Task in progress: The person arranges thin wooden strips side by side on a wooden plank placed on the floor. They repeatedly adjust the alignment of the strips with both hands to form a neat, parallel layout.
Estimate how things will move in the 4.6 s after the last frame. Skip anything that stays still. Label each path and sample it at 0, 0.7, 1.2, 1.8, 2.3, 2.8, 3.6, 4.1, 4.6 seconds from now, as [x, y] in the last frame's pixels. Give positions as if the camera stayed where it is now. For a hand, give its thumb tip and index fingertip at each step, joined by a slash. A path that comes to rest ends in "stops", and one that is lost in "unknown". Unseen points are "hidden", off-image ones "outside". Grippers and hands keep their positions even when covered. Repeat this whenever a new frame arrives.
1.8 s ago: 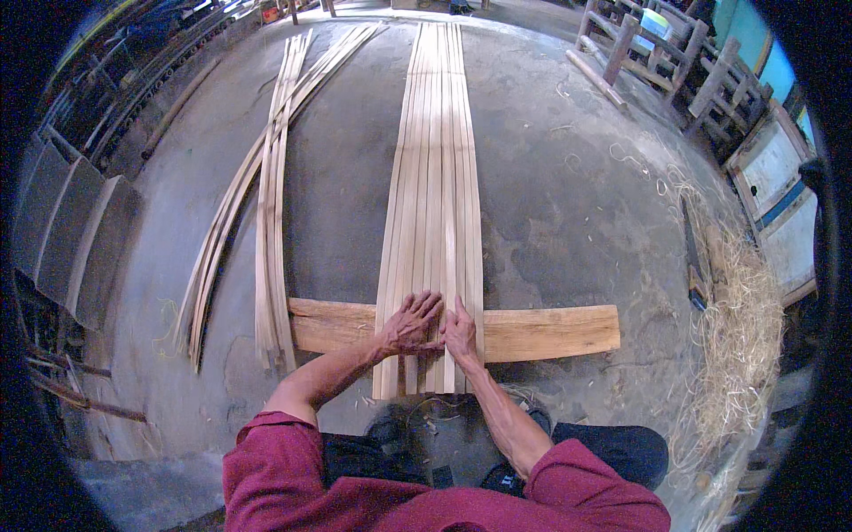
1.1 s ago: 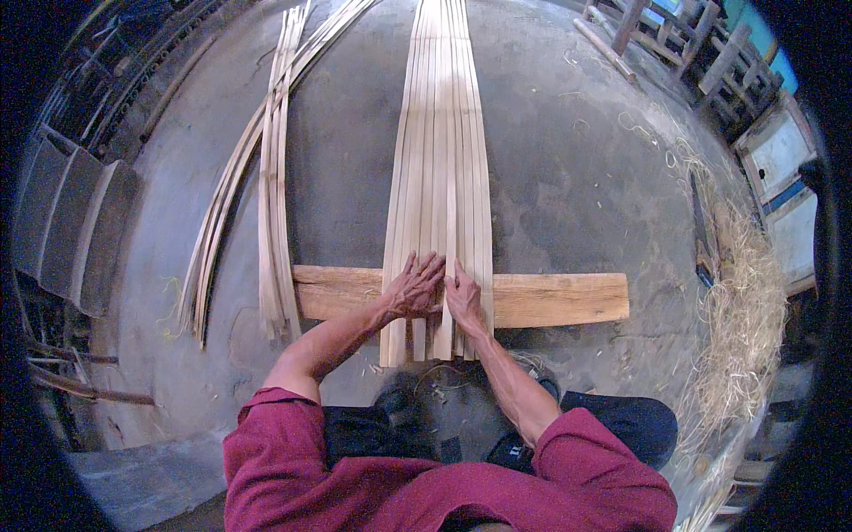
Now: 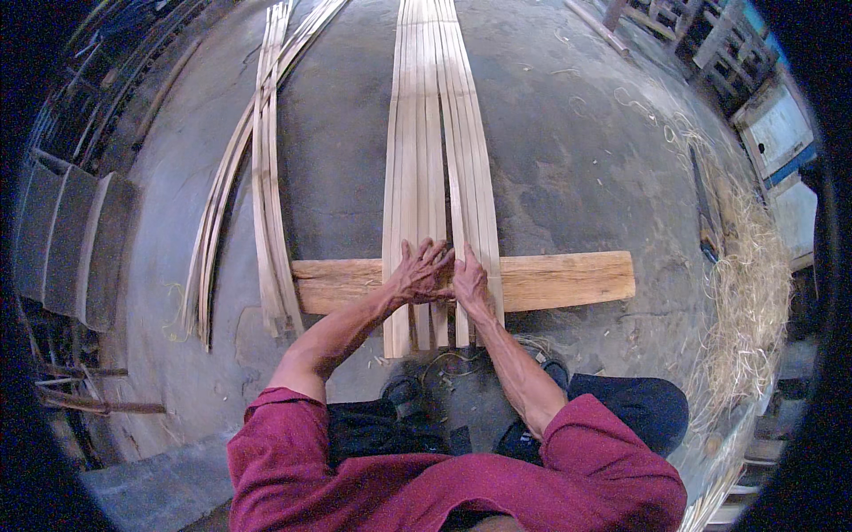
thin pale wooden strip: [453, 157] [451, 155] [460, 146] [461, 142] [462, 139] [460, 126] [472, 128] [470, 132] [464, 140]
left hand: [448, 297]/[448, 252] [451, 295]/[448, 257] [459, 301]/[465, 262] [456, 302]/[462, 264] [473, 260]/[461, 238] [479, 242]/[467, 230] [485, 248]/[474, 245] [462, 301]/[467, 256] [461, 305]/[458, 251]
right hand: [457, 261]/[465, 244] [455, 265]/[463, 245] [465, 255]/[476, 241] [466, 258]/[476, 244] [475, 261]/[477, 252] [482, 242]/[499, 235] [490, 250]/[507, 243] [477, 258]/[488, 242] [467, 249]/[476, 224]

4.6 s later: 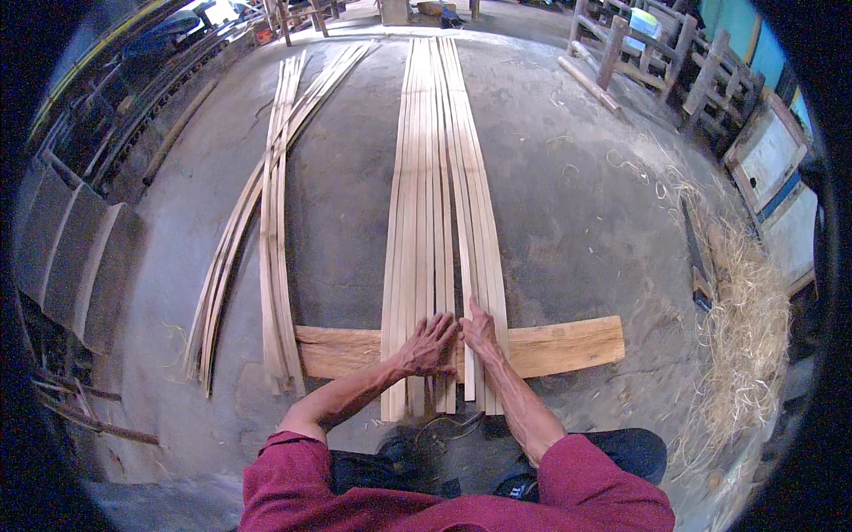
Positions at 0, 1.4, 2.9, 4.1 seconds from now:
thin pale wooden strip: [473, 218] [474, 236] [464, 218] [467, 224]
right hand: [463, 320]/[472, 295] [453, 327]/[459, 309] [473, 307]/[477, 292] [477, 309]/[485, 288]

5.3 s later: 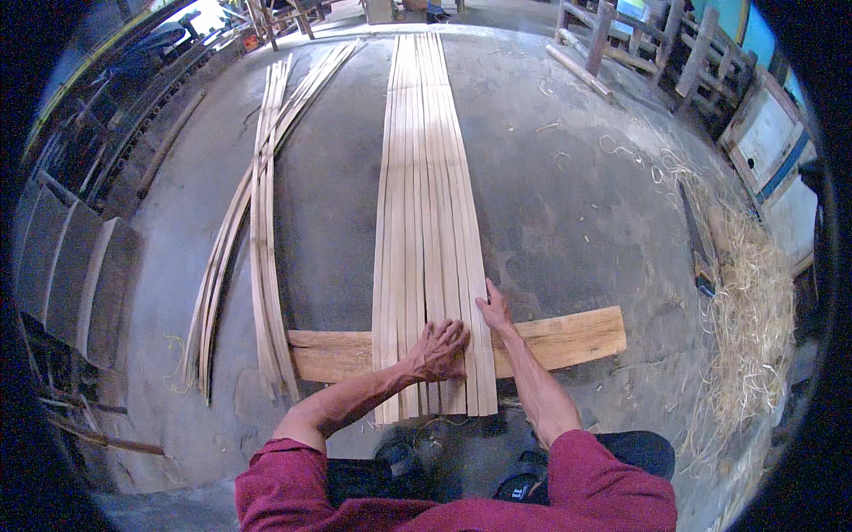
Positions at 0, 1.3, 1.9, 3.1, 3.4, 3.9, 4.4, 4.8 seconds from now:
thin pale wooden strip: [381, 215] [381, 215] [381, 215] [381, 215] [387, 218] [389, 218] [495, 174] [497, 210]
left hand: [461, 376]/[466, 331] [466, 380]/[472, 335] [379, 311]/[374, 306] [401, 341]/[384, 309] [394, 329]/[386, 309] [393, 306]/[390, 295] [406, 342]/[391, 316] [405, 343]/[391, 321]
right hand: [476, 300]/[488, 276] [488, 295]/[493, 279] [425, 317]/[425, 302] [496, 296]/[492, 300] [494, 295]/[495, 296] [430, 296]/[429, 289] [505, 242]/[502, 230] [514, 282]/[510, 280]

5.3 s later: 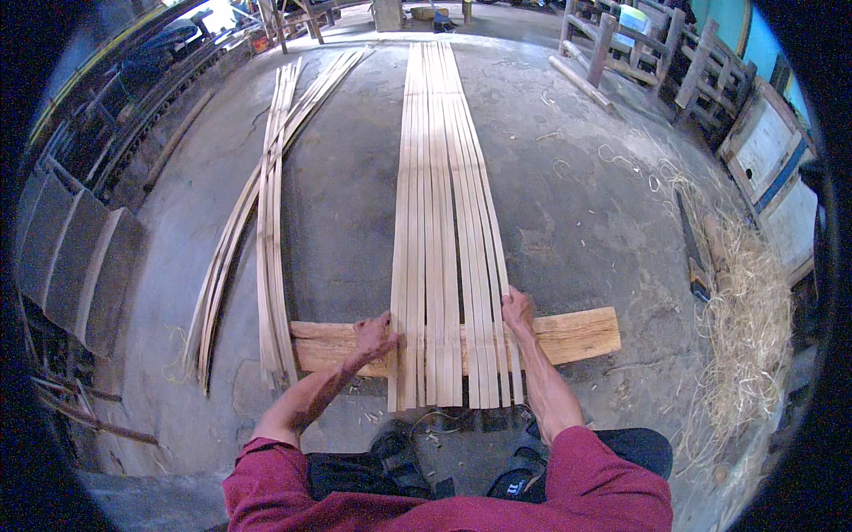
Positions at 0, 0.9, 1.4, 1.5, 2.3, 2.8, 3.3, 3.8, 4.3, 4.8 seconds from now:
thin pale wooden strip: [401, 215] [409, 228] [503, 183] [505, 189] [498, 217] [497, 216] [494, 196] stops
thin pale wooden strip: [409, 215] [409, 215] [409, 215] [409, 215] [409, 215] [404, 220] [404, 225] [304, 217] [231, 252] [239, 244]
left hand: [401, 337]/[391, 316] [411, 316]/[408, 310] [409, 347]/[400, 317] [410, 347]/[399, 317] [407, 335]/[399, 318] [404, 330]/[403, 314] [406, 327]/[405, 310] [307, 272]/[303, 273] [235, 296]/[230, 292] [246, 288]/[240, 284]
right hand: [506, 295]/[503, 287] [427, 310]/[425, 304] [510, 256]/[509, 242] [515, 266]/[516, 251] [514, 308]/[517, 299] [511, 312]/[514, 299] [509, 310]/[518, 294] [520, 302]/[532, 286] [497, 290]/[501, 274] [415, 315]/[421, 295]

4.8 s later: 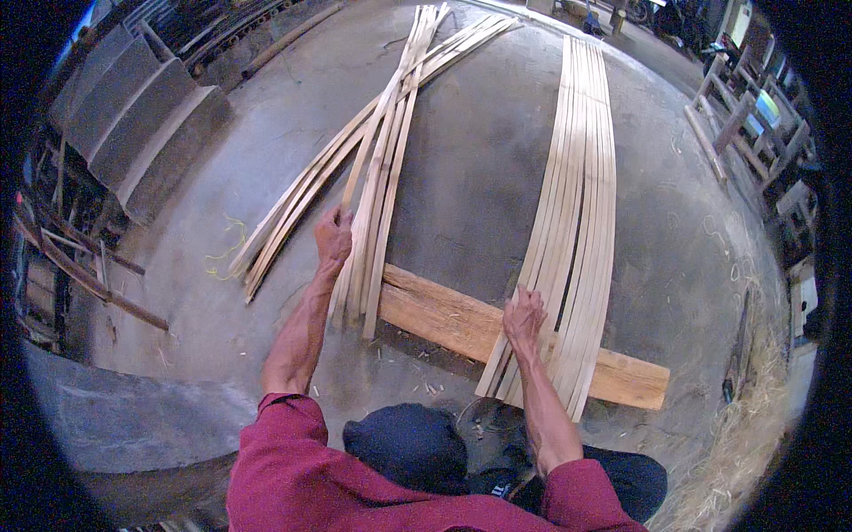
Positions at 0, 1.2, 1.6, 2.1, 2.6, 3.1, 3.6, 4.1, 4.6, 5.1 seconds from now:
thin pale wooden strip: [358, 162] [351, 125] hidden hidden hidden hidden hidden hidden hidden hidden
thin pale wooden strip: [543, 210] [497, 165] [424, 143] [404, 163] [402, 169] [402, 169] [402, 169] [402, 169] [402, 169] hidden
thin pale wooden strip: [551, 211] [551, 211] [551, 211] [551, 211] [548, 206] [327, 133] [311, 137] [302, 151] [322, 160] [330, 153]
thin pale wooden strip: [559, 213] [559, 213] [559, 213] [559, 213] [559, 213] [562, 206] [558, 200] [508, 174] [398, 150] [383, 162]
left hand: [349, 211]/[342, 204] [275, 225]/[274, 220] [275, 226]/[270, 220] [285, 224]/[275, 216] [470, 315]/[474, 308] [304, 172]/[304, 173] [272, 202]/[270, 201] [267, 211]/[265, 210] [267, 225]/[264, 226] [265, 232]/[261, 233]
right hand: [509, 303]/[522, 285] [482, 213]/[495, 202] [418, 166]/[415, 167] [405, 251]/[415, 238] [521, 274]/[528, 266] [544, 281]/[559, 272] [547, 286]/[554, 271] [501, 227]/[520, 212] [416, 195]/[417, 187] [481, 248]/[493, 234]

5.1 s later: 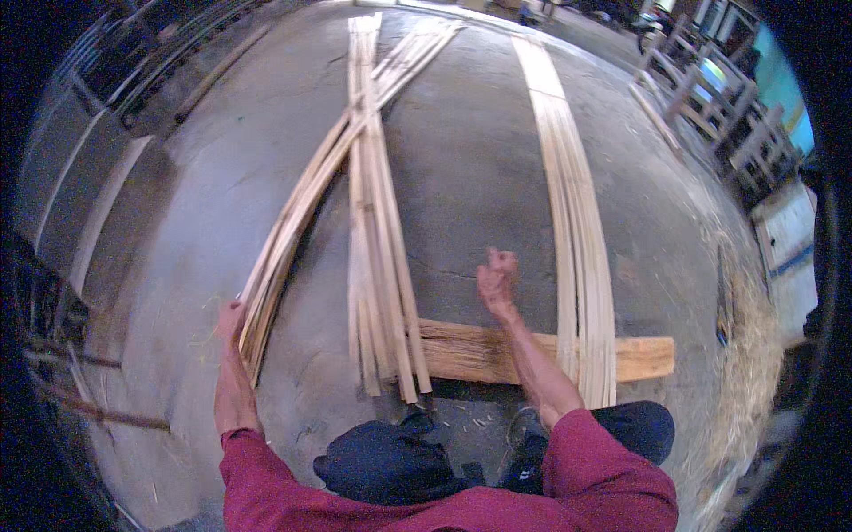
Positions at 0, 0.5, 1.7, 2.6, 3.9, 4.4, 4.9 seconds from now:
thin pale wooden strip: [556, 213] [478, 213] [288, 206] hidden hidden hidden hidden
thin pale wooden strip: [563, 213] [563, 213] [523, 185] [395, 210] stops
thin pale wooden strip: [571, 213] [571, 213] [571, 213] [571, 213] [294, 210] [284, 218] [288, 217]
thin pale wooden strip: [578, 213] [578, 213] [578, 213] [578, 213] [561, 212] [533, 193] [408, 188]
left hand: [243, 300]/[237, 300] [461, 305]/[472, 313] [259, 286]/[251, 294] [395, 294]/[379, 273] [259, 264]/[256, 261] [258, 302]/[253, 300] [261, 307]/[254, 306]
right hand: [484, 273]/[493, 256] [469, 269]/[471, 257] [514, 245]/[529, 221] [459, 254]/[466, 243] [558, 289]/[562, 279] [522, 248]/[534, 230] [413, 224]/[416, 215]

